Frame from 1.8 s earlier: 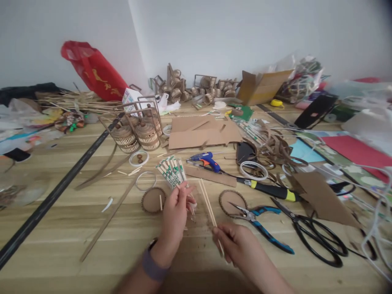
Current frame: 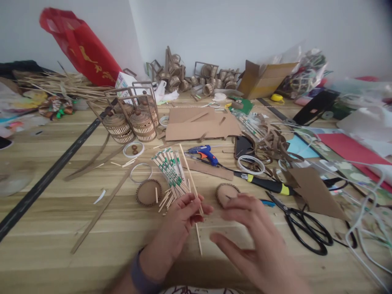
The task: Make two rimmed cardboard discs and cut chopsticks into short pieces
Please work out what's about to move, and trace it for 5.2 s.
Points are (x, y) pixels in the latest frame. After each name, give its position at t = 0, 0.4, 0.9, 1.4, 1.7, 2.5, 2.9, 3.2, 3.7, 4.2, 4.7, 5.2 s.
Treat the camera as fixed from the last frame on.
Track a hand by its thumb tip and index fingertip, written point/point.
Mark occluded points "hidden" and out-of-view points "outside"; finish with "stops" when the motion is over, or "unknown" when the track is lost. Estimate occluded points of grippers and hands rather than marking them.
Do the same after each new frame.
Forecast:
wooden chopstick: (192, 181) (193, 181) (186, 176) (190, 173) (197, 182) (248, 177) (318, 246) (303, 225) (240, 191) (215, 184) (217, 194) (214, 188)
blue-handled pliers: (260, 206) (260, 206) (260, 206) (260, 206) (260, 206) (303, 223) (279, 222) (273, 222) (254, 226) (253, 220) (270, 222) (270, 222)
left hand: (206, 199)/(203, 202) (209, 202)/(207, 205) (208, 198)/(206, 201) (205, 200)/(206, 204) (207, 206)/(209, 212) (247, 217)/(252, 225) (252, 227)/(259, 233) (245, 221)/(256, 221) (235, 218)/(242, 225) (229, 212)/(229, 220) (227, 218)/(223, 217) (232, 218)/(224, 218)

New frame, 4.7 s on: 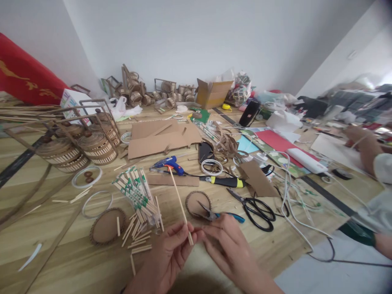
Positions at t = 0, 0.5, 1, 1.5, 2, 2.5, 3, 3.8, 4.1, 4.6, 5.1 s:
wooden chopstick: (181, 205) (175, 201) (167, 200) (174, 204) (184, 214) (187, 218) (186, 218) (184, 214) (185, 215) (189, 210) (184, 205)
blue-handled pliers: (219, 217) (219, 217) (212, 223) (211, 222) (184, 250) (176, 253) (175, 250) (175, 245) (172, 245) (175, 242) (183, 228)
left hand: (192, 227)/(188, 227) (191, 227)/(189, 228) (178, 222)/(177, 229) (178, 223)/(180, 232) (188, 235)/(187, 247) (189, 241)/(193, 257) (188, 241)/(190, 261) (186, 238)/(184, 252) (184, 236)/(184, 251) (184, 234)/(186, 251) (165, 229)/(170, 240)
right hand: (207, 234)/(200, 232) (306, 196)/(304, 209) (214, 241)/(217, 208) (225, 231)/(219, 221) (205, 248)/(198, 249) (206, 259)/(196, 258) (205, 262)/(195, 260) (202, 263)/(192, 260) (203, 265)/(187, 258) (198, 260)/(184, 253) (192, 226)/(190, 220)

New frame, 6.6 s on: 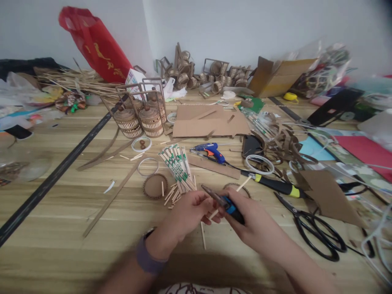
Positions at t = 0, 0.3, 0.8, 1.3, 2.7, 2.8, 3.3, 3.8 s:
wooden chopstick: (231, 197) (230, 195) (212, 189) (211, 184) (225, 205) (227, 207) stops
blue-handled pliers: (228, 206) (226, 207) (230, 202) (222, 206) (238, 231) stops
bunch of short chopstick pieces: hidden hidden (207, 204) (207, 204) (217, 219) stops
left hand: (222, 197)/(218, 210) (227, 207)/(221, 222) (221, 203)/(217, 213) (223, 199)/(218, 209) (229, 220)/(229, 237) (230, 222)/(228, 237) (231, 222)/(227, 236) (231, 221)/(226, 234)
right hand: (225, 211)/(221, 210) (225, 213)/(217, 196) (219, 204)/(216, 186) (215, 210)/(216, 190) (240, 249)/(226, 242) (239, 246)/(225, 239) (237, 249)/(227, 244) (237, 248)/(226, 240)

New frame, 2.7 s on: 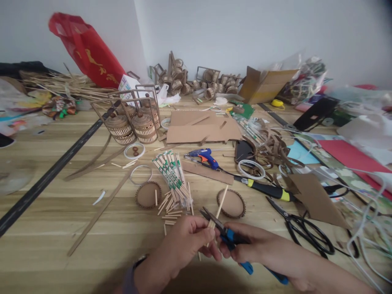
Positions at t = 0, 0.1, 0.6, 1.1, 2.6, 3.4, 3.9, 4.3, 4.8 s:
wooden chopstick: (219, 212) (221, 214) (222, 213) (222, 214) (223, 215) (213, 210) (238, 204) (211, 228) (209, 223)
blue-handled pliers: (232, 239) (232, 240) (231, 238) (231, 237) (231, 238) (235, 221) (218, 207) (225, 221) (221, 222)
bunch of short chopstick pieces: (211, 228) (212, 229) (212, 227) (213, 228) (213, 229) (201, 219) (201, 217) (201, 215) (205, 225)
left hand: (222, 229)/(223, 246) (223, 231)/(222, 246) (224, 231)/(221, 245) (224, 230)/(220, 243) (222, 227)/(220, 244) (200, 218)/(202, 230) (196, 218)/(201, 224) (214, 212)/(208, 225) (224, 230)/(215, 241)
right hand: (234, 259)/(220, 252) (233, 256)/(220, 249) (231, 259)/(221, 254) (231, 258)/(220, 250) (230, 257)/(223, 248) (228, 222)/(222, 214) (216, 208)/(217, 209) (217, 222)/(214, 223) (215, 227)/(203, 209)

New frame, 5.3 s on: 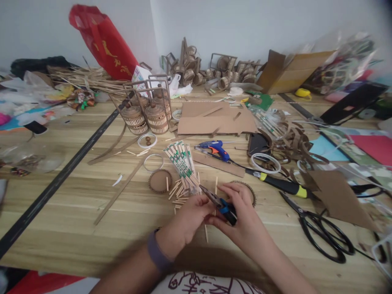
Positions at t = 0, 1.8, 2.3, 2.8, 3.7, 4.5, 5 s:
wooden chopstick: (216, 196) (230, 211) (231, 211) (229, 210) (219, 207) hidden hidden
blue-handled pliers: (224, 209) (242, 226) (241, 227) (238, 218) (234, 205) (239, 208) (235, 204)
bunch of short chopstick pieces: (211, 207) (222, 216) (221, 216) (220, 215) (214, 207) (214, 202) (219, 211)
left hand: (226, 202)/(223, 211) (235, 219)/(228, 232) (237, 218)/(225, 230) (229, 215)/(226, 227) (212, 209)/(213, 218) (226, 198)/(219, 210) (231, 210)/(227, 218)
right hand: (214, 213)/(218, 188) (234, 239)/(224, 242) (227, 233)/(223, 238) unknown

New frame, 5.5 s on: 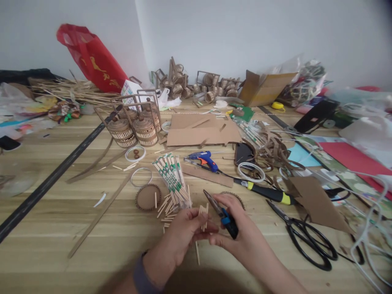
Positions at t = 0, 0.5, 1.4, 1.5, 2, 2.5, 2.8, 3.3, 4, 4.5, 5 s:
blue-handled pliers: (226, 220) (222, 219) (249, 252) (251, 251) (285, 263) (315, 254) (315, 258) (310, 258) (303, 249) (254, 218) (222, 205)
bunch of short chopstick pieces: (203, 217) (206, 216) (225, 234) (228, 235) (260, 240) (284, 227) (285, 230) (283, 231) (274, 229) (235, 217) hidden
left hand: (216, 213)/(212, 222) (219, 214)/(216, 224) (239, 238)/(232, 251) (243, 241)/(235, 253) (277, 246)/(262, 260) (285, 234)/(290, 244) (284, 238)/(290, 247) (280, 237)/(285, 247) (270, 231)/(276, 244) (236, 220)/(237, 237) (177, 205)/(182, 207)
right hand: (209, 232)/(211, 198) (213, 230)/(209, 198) (244, 264)/(232, 256) (245, 266)/(234, 258) (275, 278)/(264, 268) (303, 260)/(300, 260) (302, 262)/(301, 265) (293, 261)/(302, 268) (279, 242)/(293, 256) (235, 217)/(243, 227) (209, 206)/(216, 214)

